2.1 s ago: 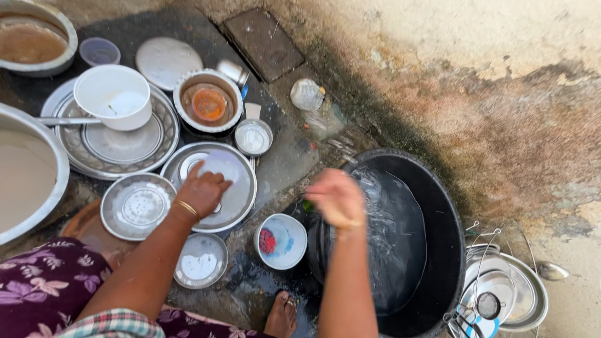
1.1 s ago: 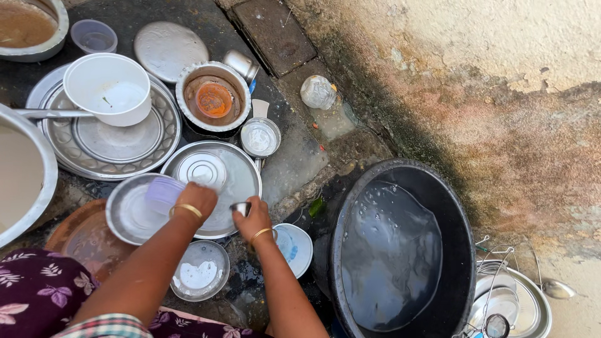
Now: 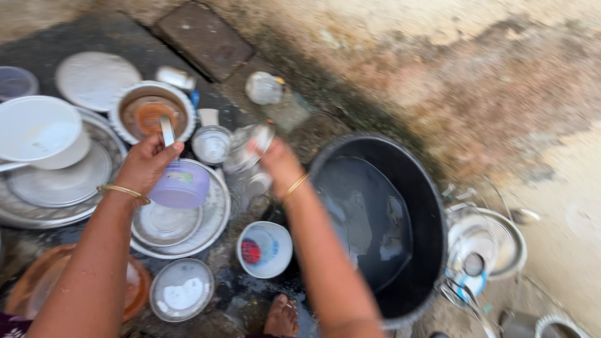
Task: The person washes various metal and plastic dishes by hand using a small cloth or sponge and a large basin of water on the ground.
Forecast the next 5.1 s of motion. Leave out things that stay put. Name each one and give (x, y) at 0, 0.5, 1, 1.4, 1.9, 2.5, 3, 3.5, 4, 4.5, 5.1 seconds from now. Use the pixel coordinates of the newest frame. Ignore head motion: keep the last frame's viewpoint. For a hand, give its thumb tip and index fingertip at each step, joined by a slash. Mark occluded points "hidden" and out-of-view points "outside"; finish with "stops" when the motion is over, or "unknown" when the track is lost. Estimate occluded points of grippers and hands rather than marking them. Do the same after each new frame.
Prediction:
purple plastic container: (179, 184) (313, 187) (286, 195) (291, 195) (283, 197) (315, 218) (418, 239) outside outside outside hidden
small round steel lid: (248, 147) (383, 209) (362, 231) (373, 214) (367, 219) (362, 225) (469, 278) outside outside hidden hidden
tiny steel cup: (259, 183) (373, 243) hidden hidden hidden (365, 264) (427, 298) outside hidden hidden hidden
left hand: (182, 148)/(182, 148) (360, 204)/(364, 200) (312, 214)/(309, 214) (322, 217)/(325, 216) (313, 219)/(310, 214) (320, 215)/(313, 213) (431, 236)/(423, 238) outside outside outside/(517, 314) (156, 229)/(173, 216)
right hand: (248, 145)/(248, 147) (369, 215)/(374, 214) (348, 250)/(347, 249) (347, 232)/(365, 205) (340, 248)/(342, 240) (354, 239)/(355, 234) (469, 303)/(460, 281) outside outside outside (361, 153)/(371, 139)

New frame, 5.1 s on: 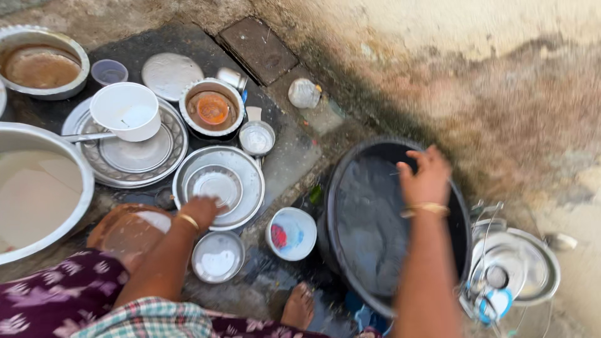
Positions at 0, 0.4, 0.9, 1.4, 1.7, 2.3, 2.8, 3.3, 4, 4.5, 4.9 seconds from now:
large deep steel plate: (219, 187) (230, 185) (283, 171) (282, 168) (266, 164) (299, 132) (397, 218) (402, 227) (465, 206) (591, 262) (486, 247)
medium steel plate: (213, 188) (220, 190) (272, 155) (270, 157) (299, 171) (351, 197) (392, 218) (409, 247) hidden hidden hidden
left hand: (209, 208)/(223, 200) (228, 222)/(225, 217) (264, 167)/(263, 165) (265, 170)/(265, 166) (265, 185)/(270, 181) (272, 124)/(254, 72) (363, 266)/(364, 259) (339, 268)/(341, 251) (336, 255)/(337, 247) (358, 265)/(365, 254) (344, 256)/(355, 238)
right hand: (399, 164)/(411, 152) (377, 215)/(379, 212) (348, 171)/(338, 164) (400, 231)/(392, 221) (304, 186)/(302, 166) (310, 163)/(331, 148) (365, 231)/(369, 228) (376, 262)/(381, 246) (505, 219)/(508, 217) outside (508, 255)/(541, 255)

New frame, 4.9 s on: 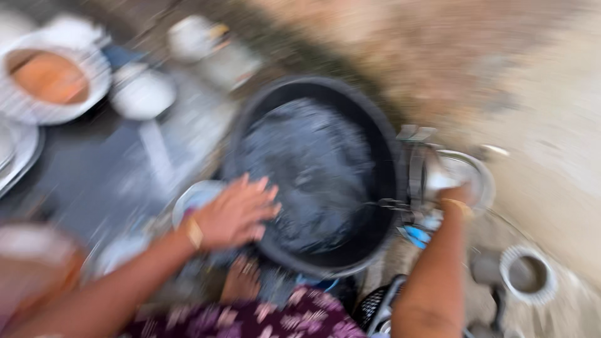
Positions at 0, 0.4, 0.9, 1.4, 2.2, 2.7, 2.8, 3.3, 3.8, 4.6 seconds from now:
large deep steel plate: (420, 178) (450, 198) stops
small shallow steel dish: (122, 255) (151, 249) (162, 161) (169, 146) (160, 107) (293, 160) (292, 161) (295, 176) (516, 169) hidden
large black basin: (315, 177) (315, 177) (315, 177) (315, 177) (315, 177) (315, 177) (315, 177) (315, 177) (315, 177) (338, 181)
left hand: (260, 226)/(270, 203) (169, 235)/(163, 224) (172, 162)/(172, 152) (172, 174)/(181, 162) (128, 118)/(151, 114) (286, 229)/(285, 223) (279, 229)/(281, 222) (271, 219)/(276, 197) (291, 213)/(306, 184) (270, 157)/(247, 127)
right hand: (442, 181)/(470, 175) (391, 124)/(401, 117) (299, 150)/(290, 149) (328, 168)/(318, 161) (230, 111)/(224, 109) (306, 154)/(298, 157) (289, 164)/(289, 170) (333, 160)/(314, 164) (526, 189)/(514, 208) (406, 148)/(417, 142)

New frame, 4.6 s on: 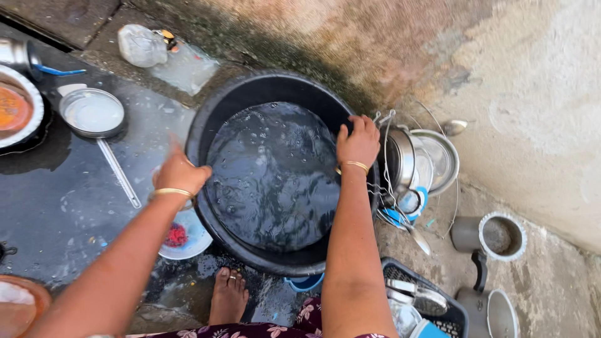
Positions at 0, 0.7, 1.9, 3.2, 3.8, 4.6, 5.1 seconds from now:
orange translucent plastic lid: (19, 302) (19, 302) (103, 183) (267, 157) (252, 173) (406, 167) (397, 181)
large black basin: (280, 174) (278, 191) (154, 215) stops
pale blue soap bowl: (185, 234) (185, 234) (185, 234) (185, 234) (185, 234) (185, 234) (172, 249)
left hand: (212, 164)/(181, 138) (212, 198)/(185, 185) (75, 160)/(89, 147) (257, 243)/(253, 228) (251, 248)/(247, 225) (264, 207)/(272, 195) outside
right hand: (347, 127)/(356, 119) (334, 155)/(363, 143) (215, 120)/(211, 106) (254, 160)/(257, 156) (253, 184)/(252, 176) (383, 139)/(374, 132) (146, 258)/(176, 242)

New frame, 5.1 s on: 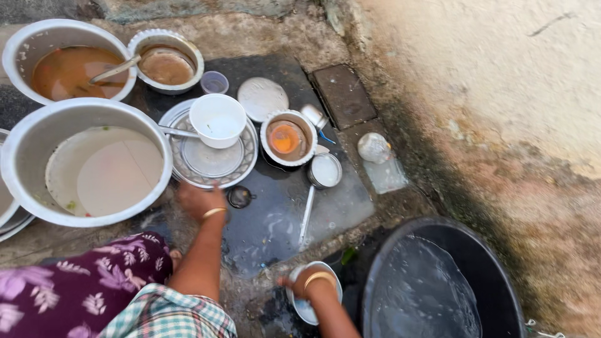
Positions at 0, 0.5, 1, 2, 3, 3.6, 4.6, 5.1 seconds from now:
pale blue soap bowl: (313, 292) (313, 253) (319, 263) stops
red scrubber: (295, 297) (295, 297) (316, 252) (306, 259) (329, 259) hidden hidden hidden
stack of steel plates with ladle: (208, 147) (213, 162) (269, 208) (258, 209) stops
white plastic tub: (218, 119) (218, 119) (218, 119) (302, 209) (303, 179) (308, 179) (297, 176) (295, 177)
left hand: (218, 184)/(190, 179) (217, 201)/(188, 203) (293, 251)/(288, 265) (281, 206)/(272, 196) (292, 214)/(299, 177) (300, 211)/(291, 165) (297, 203)/(277, 160) (296, 203)/(276, 161)
right hand: (285, 280)/(304, 285) (308, 255)/(311, 257) (306, 260)/(312, 252) (430, 279)/(422, 276) (298, 257)/(327, 255) (279, 280)/(309, 264) (315, 252)/(315, 257) (310, 264)/(317, 263)

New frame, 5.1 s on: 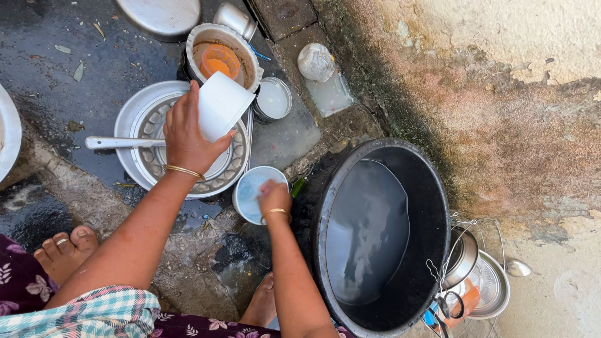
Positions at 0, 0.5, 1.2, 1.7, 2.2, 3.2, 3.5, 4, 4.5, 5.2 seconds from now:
red scrubber: hidden (278, 200) (289, 163) (264, 142) (261, 144) (235, 194) (228, 208) (236, 191) (243, 189) (254, 185)
white plastic tub: (222, 105) (215, 117) (293, 153) (247, 147) (254, 163) (234, 145) (235, 147) (213, 168) (227, 167) (225, 151)
left hand: (231, 136)/(193, 82) (204, 111)/(166, 83) (267, 129)/(264, 104) (224, 127)/(213, 86) (231, 124)/(231, 101) (193, 105)/(221, 120) (197, 120)/(224, 121) (172, 126)/(215, 126) (179, 123)/(226, 129) (195, 122)/(226, 101)
right hand: (259, 195)/(266, 192) (276, 183)/(280, 182) (276, 162)/(271, 140) (235, 160)/(228, 140) (224, 175)/(221, 162) (211, 195)/(213, 171) (216, 177)/(216, 159) (227, 202)/(219, 188) (214, 206)/(212, 198) (241, 174)/(227, 137)

